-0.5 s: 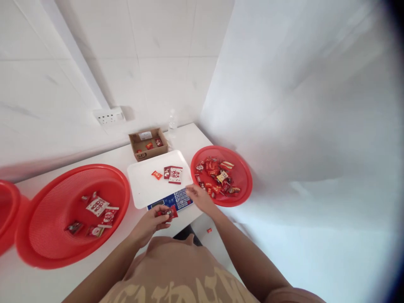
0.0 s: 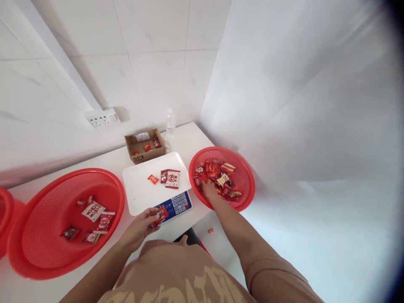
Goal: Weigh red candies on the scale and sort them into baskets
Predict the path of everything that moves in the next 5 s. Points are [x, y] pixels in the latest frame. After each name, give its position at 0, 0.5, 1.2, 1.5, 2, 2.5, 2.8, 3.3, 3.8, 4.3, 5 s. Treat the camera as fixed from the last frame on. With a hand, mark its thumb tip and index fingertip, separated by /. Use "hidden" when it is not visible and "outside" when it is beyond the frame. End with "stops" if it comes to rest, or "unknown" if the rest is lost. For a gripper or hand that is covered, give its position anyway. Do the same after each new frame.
red plastic mesh basket: [4, 217] [4, 217] [4, 217] [4, 217] [4, 217] [4, 217] [4, 217] [4, 217] [32, 214] [64, 219] [64, 219]
dark red wrapped candy: [160, 214] [157, 212] [150, 194] [149, 190] [149, 190] [149, 190] [149, 190] [149, 190] [149, 190] [138, 188] [124, 184]
dark red candy with white picture: hidden hidden [173, 186] [165, 199] [146, 214] [144, 218] [147, 220] [203, 188] hidden hidden hidden
small orange-red candy: hidden hidden hidden hidden [169, 208] [162, 187] [159, 193] [159, 193] [159, 193] [159, 192] hidden
left hand: [161, 215]/[159, 212] [156, 212]/[154, 209] [149, 199]/[145, 194] [156, 207]/[157, 204] [150, 212]/[149, 217] [146, 217]/[146, 222] [151, 224]/[150, 226] [119, 204]/[115, 195] [103, 215]/[96, 204] [162, 197]/[155, 177] [123, 186]/[127, 180]
right hand: [200, 189]/[199, 185] [203, 174]/[204, 176] [165, 188]/[170, 188] [159, 206]/[163, 201] [160, 212]/[162, 203] [158, 196]/[163, 176] [159, 212]/[158, 203] [204, 188]/[204, 185] [194, 199]/[198, 188] stops

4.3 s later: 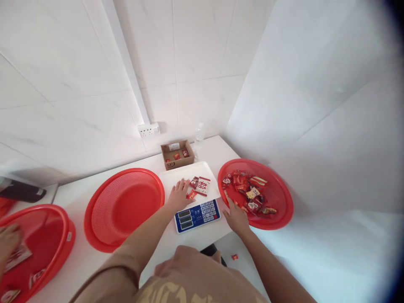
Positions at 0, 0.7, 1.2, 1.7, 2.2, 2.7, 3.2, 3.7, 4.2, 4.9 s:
white packet with red characters: [203, 186] [203, 186] [203, 186] [203, 182] [139, 198] [124, 193] stops
dark red candy with white picture: [194, 182] [194, 182] [194, 182] [197, 183] [131, 203] [114, 197] stops
dark red wrapped candy: [174, 188] [162, 184] [122, 221] stops
left hand: [193, 200]/[188, 181] [163, 184]/[165, 180] [194, 187]/[186, 174] [198, 188]/[205, 186] [159, 207]/[152, 195] [156, 199]/[148, 191] [170, 189]/[161, 180] [175, 195]/[168, 186] [178, 199]/[174, 189] [195, 199]/[193, 191]
right hand: [225, 209]/[228, 197] [225, 209]/[228, 197] [226, 209]/[227, 198] [227, 209]/[227, 197] [225, 205]/[227, 196] [236, 187]/[240, 179] [234, 190]/[236, 178] [223, 192]/[220, 182] [238, 206]/[234, 198] [230, 181]/[228, 179]

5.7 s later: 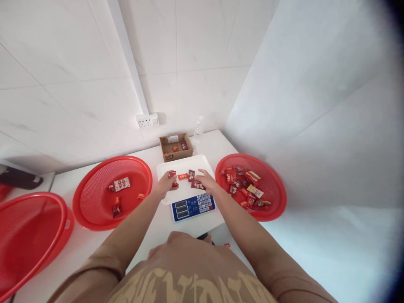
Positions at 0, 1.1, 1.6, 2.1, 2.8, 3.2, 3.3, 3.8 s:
orange-red wrapped candy: hidden hidden [236, 200] [193, 220] [198, 228] [197, 233] [194, 229] [189, 220]
left hand: [178, 175]/[175, 171] [162, 201]/[160, 198] [184, 213]/[183, 210] [203, 220]/[196, 226] [201, 217]/[195, 227] [201, 221]/[191, 230] [197, 217]/[189, 228] [188, 216]/[183, 223]
right hand: [193, 177]/[196, 170] [244, 186]/[246, 184] [238, 193]/[243, 183] [194, 226]/[192, 215] [198, 227]/[199, 239] [197, 228]/[201, 242] [195, 226]/[199, 237] [192, 218]/[194, 224]

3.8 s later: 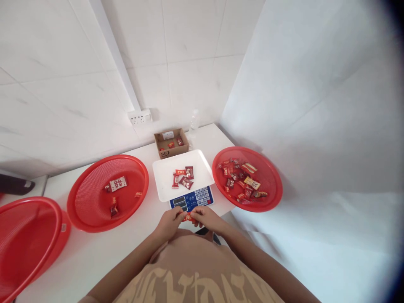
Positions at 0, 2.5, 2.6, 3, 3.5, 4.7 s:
red plastic mesh basket: [24, 244] [24, 244] [24, 244] [106, 178] [109, 175] [115, 177]
red plastic mesh basket: [108, 193] hidden hidden [65, 243] stops
orange-red wrapped candy: [187, 216] [179, 170] [179, 170] [179, 170] [179, 170] hidden
right hand: [190, 214]/[193, 220] [200, 214]/[197, 209] [199, 214]/[196, 209] [201, 214]/[197, 209] [207, 202]/[205, 198] [226, 186]/[223, 183]

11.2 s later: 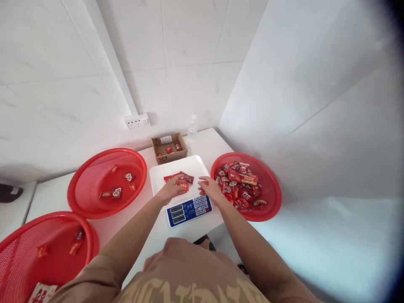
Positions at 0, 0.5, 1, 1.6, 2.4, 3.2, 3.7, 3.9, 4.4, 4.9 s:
red plastic mesh basket: [107, 183] [107, 183] [107, 183] [113, 186] [112, 191] [113, 193] [113, 202] [112, 216] [112, 226] [112, 226]
red plastic mesh basket: [44, 261] [44, 261] [44, 261] [44, 261] [44, 261] [35, 263] [26, 251] [24, 239] [32, 229] hidden
handful of red wrapped candies: [116, 192] [116, 192] [116, 192] [116, 192] [116, 192] [116, 192] [116, 192] [116, 192] [124, 219] [123, 220]
left hand: [187, 189]/[186, 176] [165, 192]/[164, 181] [137, 204]/[130, 194] [130, 216]/[128, 206] [119, 217]/[115, 215] [92, 213]/[69, 211] [83, 213]/[69, 203] [78, 213]/[71, 200] [127, 215]/[116, 204] [124, 231]/[128, 225]
right hand: [198, 182]/[198, 178] [219, 192]/[219, 181] [220, 206]/[222, 196] [223, 207]/[223, 196] stops

